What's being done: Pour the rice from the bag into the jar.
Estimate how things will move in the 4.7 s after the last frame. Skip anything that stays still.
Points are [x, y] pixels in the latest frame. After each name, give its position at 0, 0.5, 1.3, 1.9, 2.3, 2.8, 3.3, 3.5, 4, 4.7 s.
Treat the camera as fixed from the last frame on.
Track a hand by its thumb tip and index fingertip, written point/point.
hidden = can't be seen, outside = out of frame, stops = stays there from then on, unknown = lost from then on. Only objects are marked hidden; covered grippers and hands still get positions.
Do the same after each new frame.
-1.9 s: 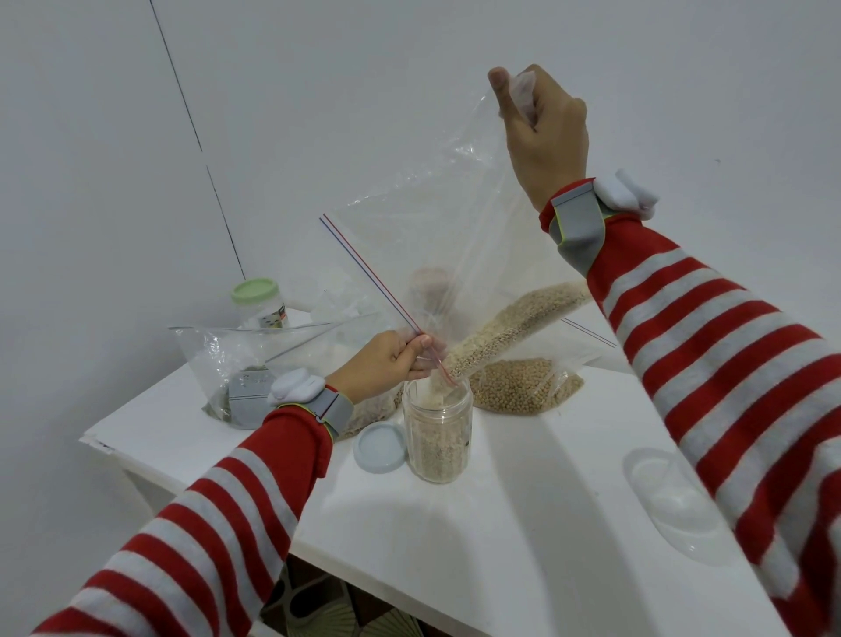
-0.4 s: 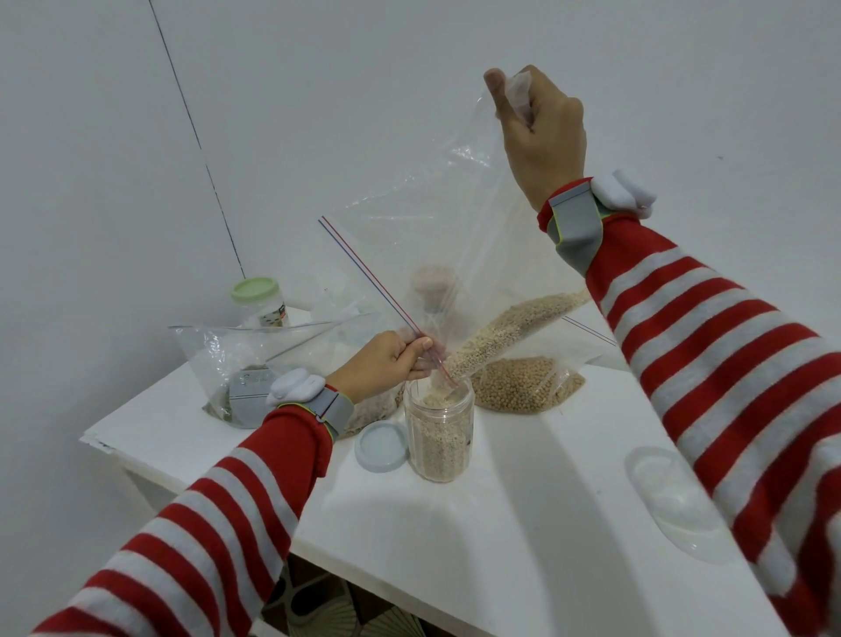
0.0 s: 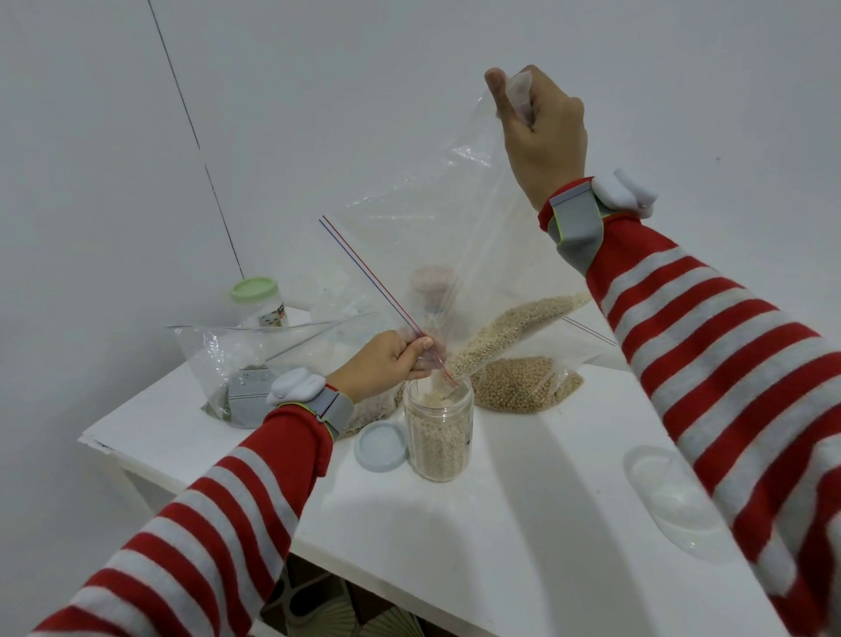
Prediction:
clear zip bag for rice: [467, 256] [464, 258] [501, 270] [510, 278] [497, 282] [498, 293] [480, 280] [466, 270] [459, 270] [468, 278]
left hand: [425, 342]/[440, 352] [423, 344]/[438, 355] [422, 349]/[438, 361] [432, 317]/[443, 319] [441, 322]/[453, 326] [440, 318]/[461, 326] [431, 316]/[453, 325] [424, 318]/[446, 325] [417, 327]/[440, 332] [418, 327]/[442, 332]
right hand: [491, 71]/[512, 118] [490, 69]/[517, 117] [550, 95]/[556, 119] [539, 87]/[535, 110] [524, 105]/[519, 128] [551, 294]/[562, 265] [580, 309]/[570, 310] [580, 278]/[579, 281] [580, 289]/[577, 291] [586, 319]/[585, 313]

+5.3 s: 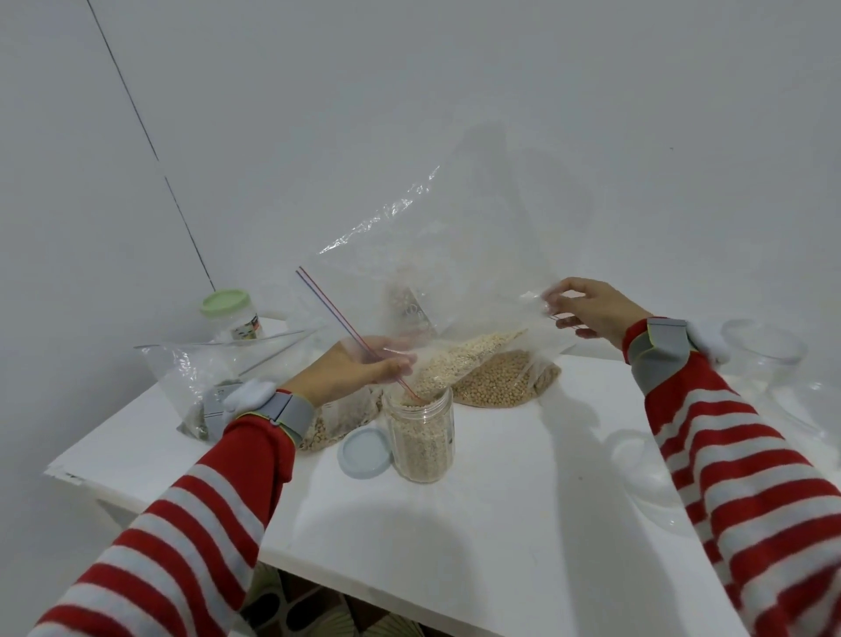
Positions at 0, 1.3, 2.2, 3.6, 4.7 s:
clear zip bag for rice: [436, 273] [437, 250] [439, 236] [421, 244] [409, 246]
left hand: [408, 363]/[414, 347] [398, 351]/[394, 353] [405, 340]/[397, 343] [399, 347]/[395, 350] [396, 345]/[393, 346]
right hand: [546, 298]/[546, 302] [556, 252]/[558, 252] [561, 241]/[566, 241] [561, 249]/[556, 229] [512, 279]/[508, 280]

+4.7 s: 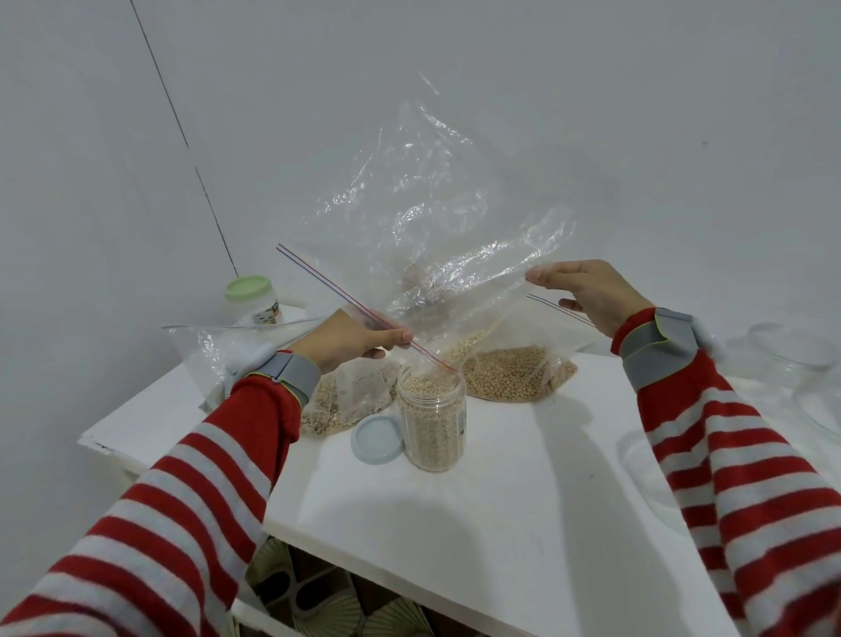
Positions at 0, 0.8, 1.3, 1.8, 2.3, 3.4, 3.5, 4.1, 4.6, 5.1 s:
clear zip bag for rice: [427, 236] [406, 230] [404, 220] [401, 235] [410, 244] [424, 245] [432, 250] [424, 273] [460, 336] [460, 336]
light blue lid: [377, 439] [377, 439] [377, 439] [377, 439] [377, 439] [377, 439] [377, 439] [377, 439] [386, 435] [395, 332]
left hand: [411, 334]/[408, 335] [390, 330]/[391, 331] [399, 335]/[403, 327] [408, 341]/[406, 331] [416, 343]/[402, 332] [433, 347]/[419, 330] [436, 337]/[427, 314] [443, 319]/[437, 300] [383, 474]/[392, 408] [419, 359]/[409, 308]
right hand: [529, 272]/[525, 273] [508, 261]/[505, 263] [520, 257]/[509, 257] [509, 257]/[505, 261] [505, 248]/[494, 247] [494, 244]/[489, 246] [485, 248]/[492, 242] [447, 278]/[437, 247] [462, 456]/[452, 400] [417, 462]/[441, 399]

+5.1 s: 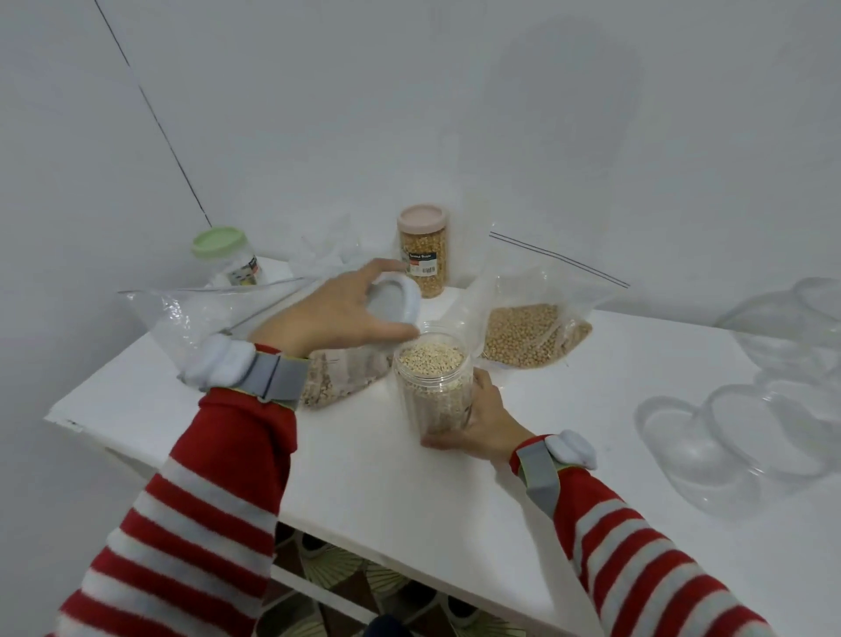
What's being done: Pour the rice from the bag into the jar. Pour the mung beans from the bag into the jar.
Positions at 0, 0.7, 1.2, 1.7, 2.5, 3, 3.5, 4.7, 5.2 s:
clear zip bag for rice: [473, 309] [473, 309] [473, 309] [483, 412] [409, 182] [331, 262] [329, 250] [346, 251] [346, 251]
clear plastic rice jar: [436, 390] [435, 392] [434, 385] [439, 284] [477, 263] stops
light blue lid: [393, 302] [437, 365] [439, 336] [456, 237] [472, 230] [480, 227] stops
green lid: [218, 242] [218, 242] [218, 242] [218, 242] [218, 242] [218, 242] hidden [471, 342] [393, 392]
clear labeled plastic jar: [231, 269] [231, 269] [231, 269] [231, 269] [231, 269] [231, 269] hidden [472, 372] [466, 348]
left hand: [422, 332]/[408, 268] [521, 295]/[504, 333] [477, 356]/[438, 310] [473, 270]/[452, 222] [389, 176]/[410, 157] [324, 274]/[328, 272] [295, 247]/[298, 219] [457, 385]/[494, 309] [415, 407]/[370, 390]
right hand: [421, 441]/[446, 370] [409, 431]/[453, 375] [394, 412]/[448, 383] [456, 402]/[464, 417] [416, 176]/[413, 155] [330, 265]/[340, 282] [330, 261]/[334, 263] [430, 392]/[472, 321] [432, 372]/[494, 307]

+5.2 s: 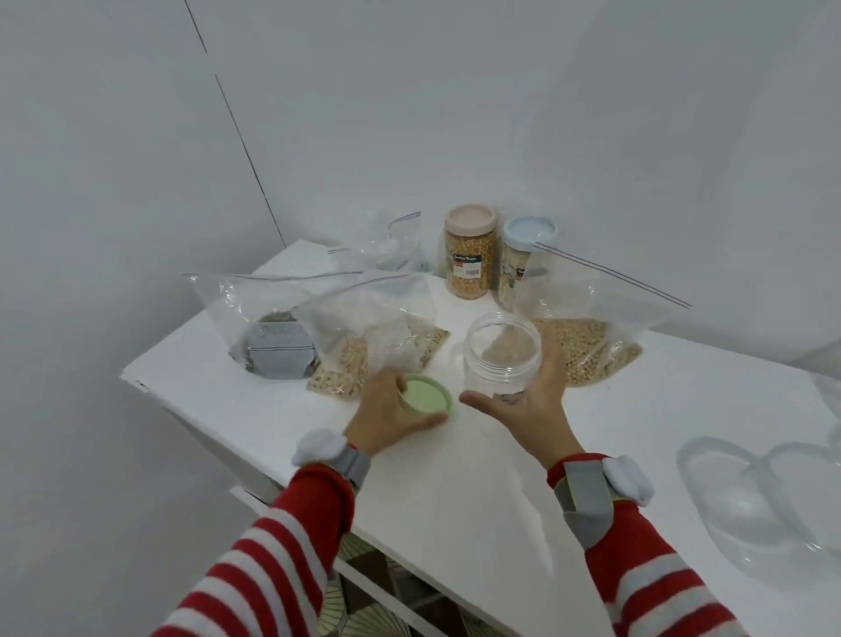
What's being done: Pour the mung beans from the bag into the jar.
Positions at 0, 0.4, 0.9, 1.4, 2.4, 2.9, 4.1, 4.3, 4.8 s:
zip bag of mung beans: [269, 331] [269, 331] [250, 292] [321, 68] [661, 469] [663, 479] [665, 432] [668, 433] [682, 449]
left hand: [444, 414]/[402, 391] [248, 269]/[249, 253] [207, 220]/[217, 230] outside [673, 320]/[659, 305] [633, 430]/[649, 457] [630, 486]/[639, 488] [634, 483]/[642, 493] [720, 375]/[658, 385]
right hand: [463, 387]/[536, 325] [290, 243]/[277, 206] [295, 230]/[307, 238] outside [694, 386]/[688, 420] [656, 410]/[632, 419] [640, 477]/[647, 498] [646, 475]/[655, 499] [689, 465]/[678, 495]

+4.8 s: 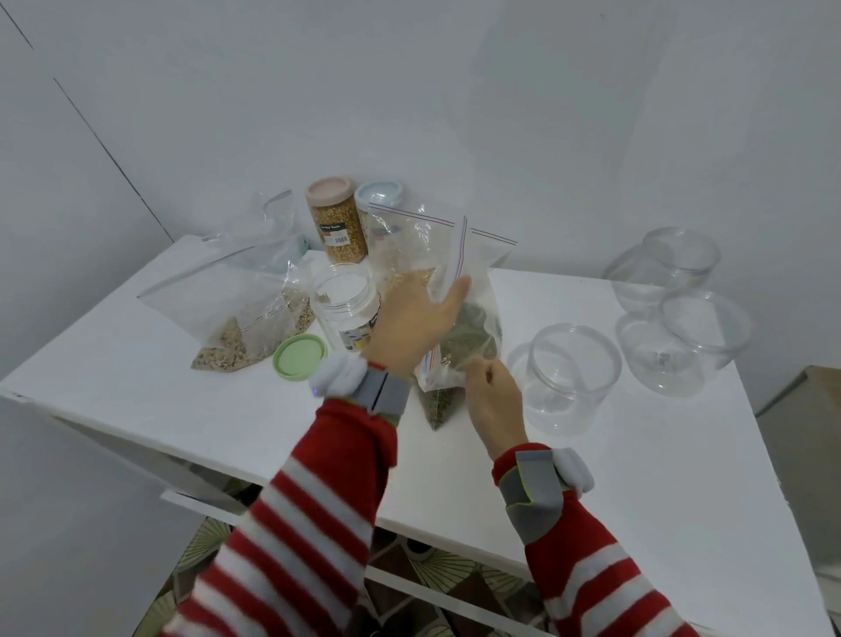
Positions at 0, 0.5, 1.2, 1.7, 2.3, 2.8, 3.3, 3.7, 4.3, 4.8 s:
zip bag of mung beans: [457, 339] [445, 332] [414, 181] [434, 164] [439, 184] [422, 178] [421, 177] [450, 178] [466, 188] [452, 196]
left hand: [469, 276]/[443, 295] [436, 245]/[423, 250] [380, 63]/[379, 82] [364, 104]/[367, 114] [351, 159]/[356, 164] [329, 165]/[336, 169] [329, 169]/[334, 171] [374, 138]/[377, 146] [415, 101]/[414, 102] [406, 110]/[404, 113]
right hand: [478, 355]/[471, 378] [488, 364]/[478, 385] [500, 186]/[457, 183] [507, 141]/[475, 152] [491, 144]/[494, 146] [470, 114]/[476, 115] [469, 108]/[473, 112] [512, 128]/[512, 133] [554, 145]/[549, 155] [533, 132]/[533, 135]

